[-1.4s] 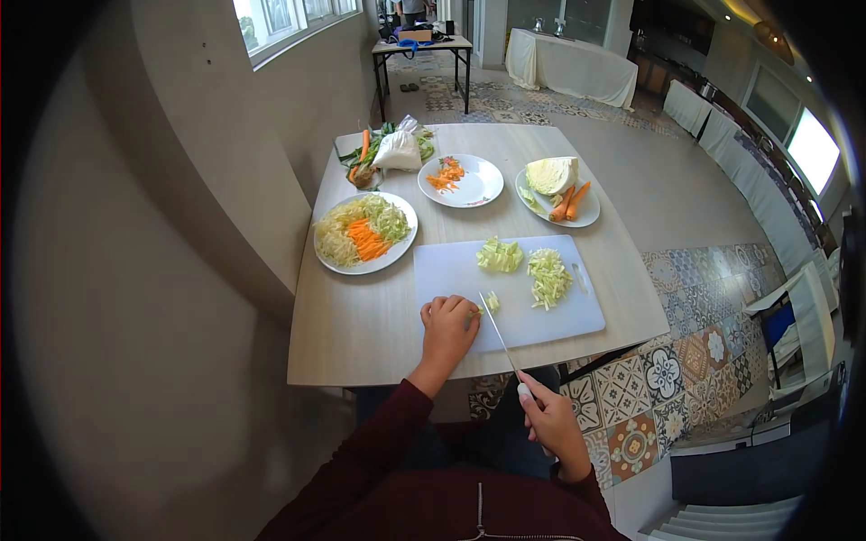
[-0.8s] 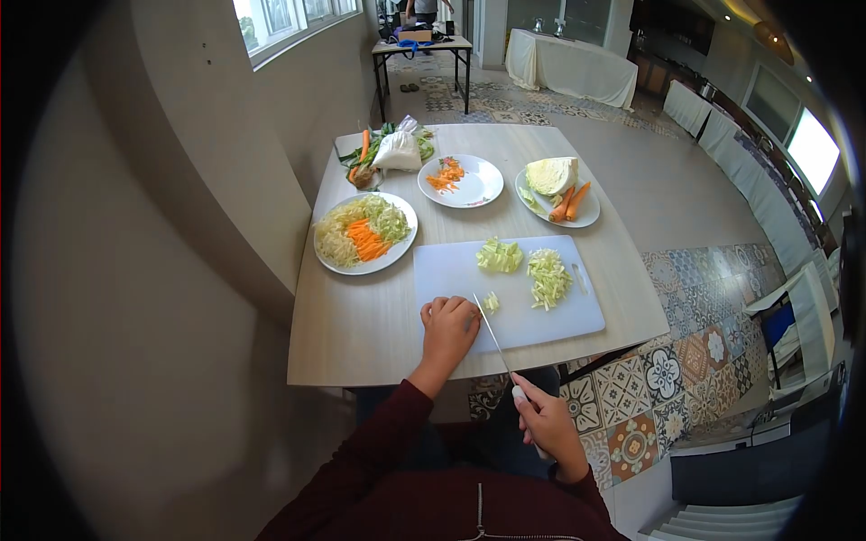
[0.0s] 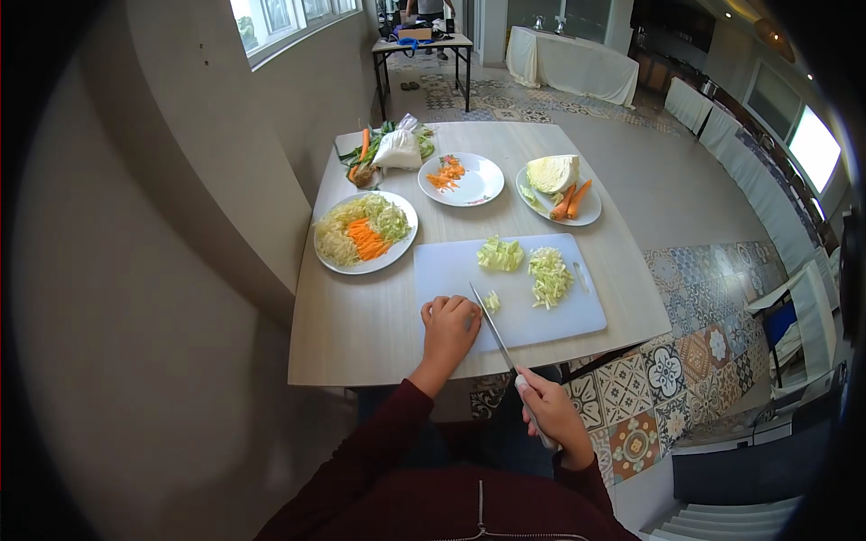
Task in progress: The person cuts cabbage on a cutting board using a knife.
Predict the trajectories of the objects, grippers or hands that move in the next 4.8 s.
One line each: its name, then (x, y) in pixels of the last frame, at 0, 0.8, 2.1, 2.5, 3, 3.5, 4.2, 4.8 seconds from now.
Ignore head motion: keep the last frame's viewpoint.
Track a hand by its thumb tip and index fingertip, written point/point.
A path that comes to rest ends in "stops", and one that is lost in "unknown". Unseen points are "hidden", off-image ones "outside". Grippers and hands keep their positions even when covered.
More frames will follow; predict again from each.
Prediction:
white-handled kitchen knife: (505, 352) (518, 377) (506, 348) (513, 347) (502, 359) (507, 369) (516, 380) (503, 360)
right hand: (521, 388)/(515, 368) (532, 411)/(525, 390) (523, 388)/(518, 364) (527, 390)/(521, 362) (515, 397)/(510, 372) (518, 404)/(514, 380) (529, 416)/(524, 392) (515, 394)/(512, 369)

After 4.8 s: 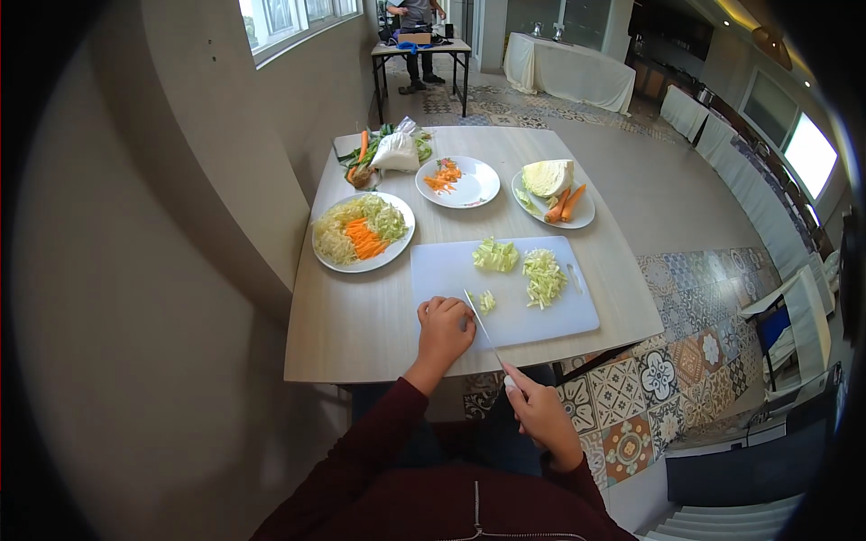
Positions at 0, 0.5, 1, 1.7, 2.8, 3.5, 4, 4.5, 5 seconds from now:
white-handled kitchen knife: (498, 357) (505, 355) (508, 356) (507, 370) (506, 370) (514, 370) (508, 372) (514, 377) (500, 358)
right hand: (510, 390)/(507, 366) (521, 390)/(517, 366) (522, 394)/(517, 369) (521, 405)/(517, 385) (519, 401)/(514, 385) (528, 407)/(525, 387) (523, 410)/(519, 387) (529, 414)/(523, 392) (514, 389)/(507, 372)

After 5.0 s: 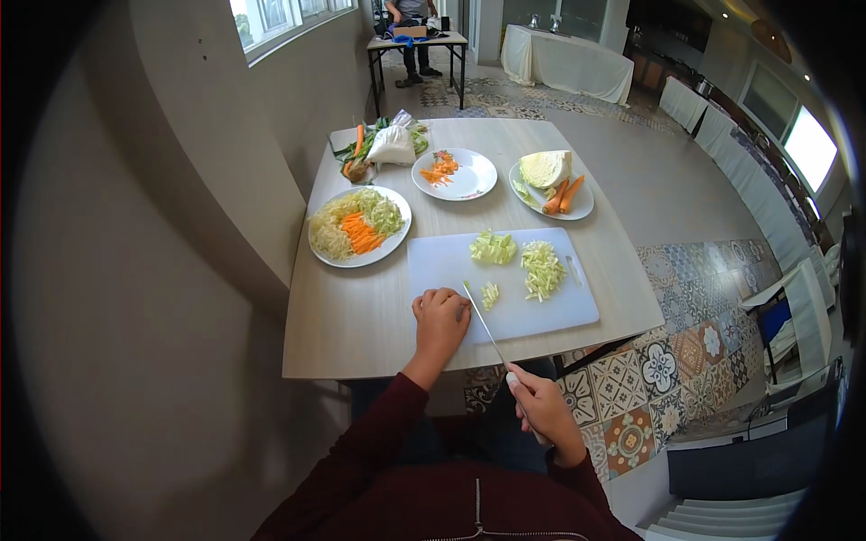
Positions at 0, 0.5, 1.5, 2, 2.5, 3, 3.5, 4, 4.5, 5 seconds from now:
white-handled kitchen knife: (498, 352) (508, 368) (502, 357) (504, 354) (498, 359) (500, 368) (490, 351) (499, 367) (505, 363) (506, 361)
right hand: (512, 384)/(506, 366) (525, 404)/(518, 385) (515, 389)/(511, 372) (516, 388)/(514, 370) (512, 392)/(508, 375) (514, 402)/(506, 385) (502, 385)/(497, 368) (514, 403)/(508, 385) (515, 398)/(514, 378) (516, 398)/(514, 378)

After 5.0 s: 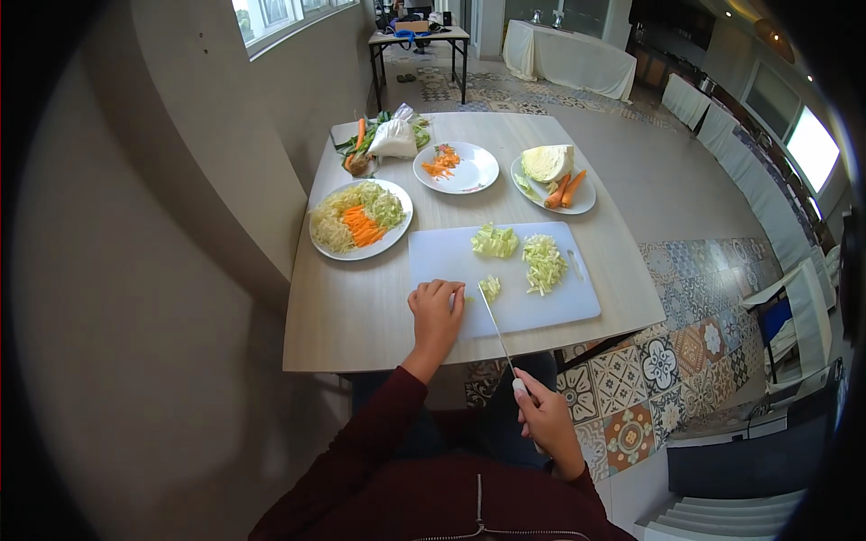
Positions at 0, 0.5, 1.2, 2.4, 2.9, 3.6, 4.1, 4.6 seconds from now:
white-handled kitchen knife: (507, 354) (498, 361) (513, 344) (551, 364) (547, 365) (521, 344) (561, 346) (538, 350)
small bunch of cabbage shreds: (490, 287) (490, 287) (490, 287) (490, 287) (490, 287) (505, 285) (538, 280) hidden
left hand: (462, 295)/(462, 291) (464, 302)/(460, 300) (468, 296)/(464, 295) (486, 291)/(479, 283) (458, 288)/(452, 289) (452, 306)/(448, 300) (451, 306)/(448, 300) unknown
right hand: (517, 392)/(515, 372) (511, 397)/(507, 378) (525, 389)/(527, 362) (562, 414)/(571, 381) (558, 415)/(563, 385) (524, 384)/(527, 362) (565, 374)/(561, 353) (551, 390)/(549, 369)

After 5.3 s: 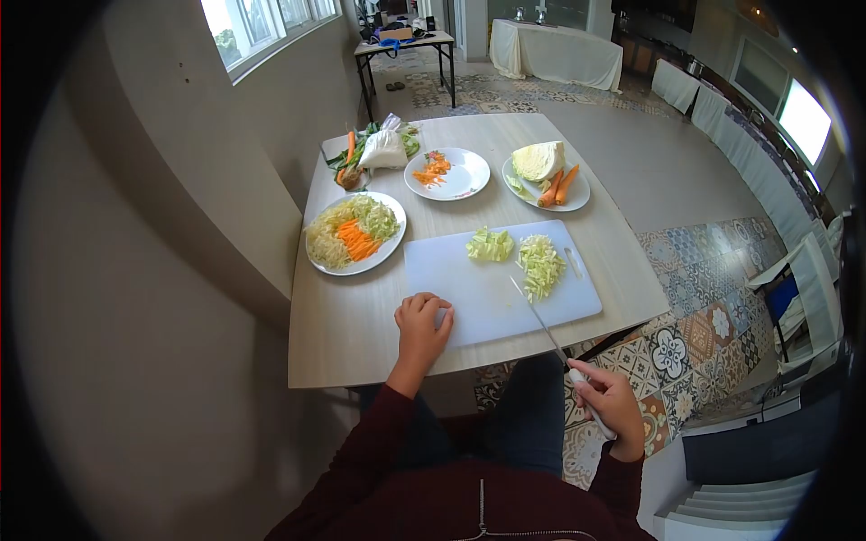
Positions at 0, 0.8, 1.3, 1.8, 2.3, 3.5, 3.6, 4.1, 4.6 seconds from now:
white-handled kitchen knife: (560, 353) (566, 338) (575, 338) (578, 343) (573, 342) (573, 342) (572, 347) (566, 349) (546, 342)
long cabbage leaf strip: (489, 246) (489, 246) (498, 245) (482, 231) (455, 305) (481, 311) (481, 311) (456, 284) (447, 274)
right hand: (575, 385)/(568, 364) (584, 370)/(578, 347) (589, 372)/(585, 347) (589, 374)/(586, 349) (585, 376)/(581, 349) (587, 380)/(583, 354) (585, 380)/(581, 354) (578, 382)/(574, 357) (561, 380)/(556, 354)

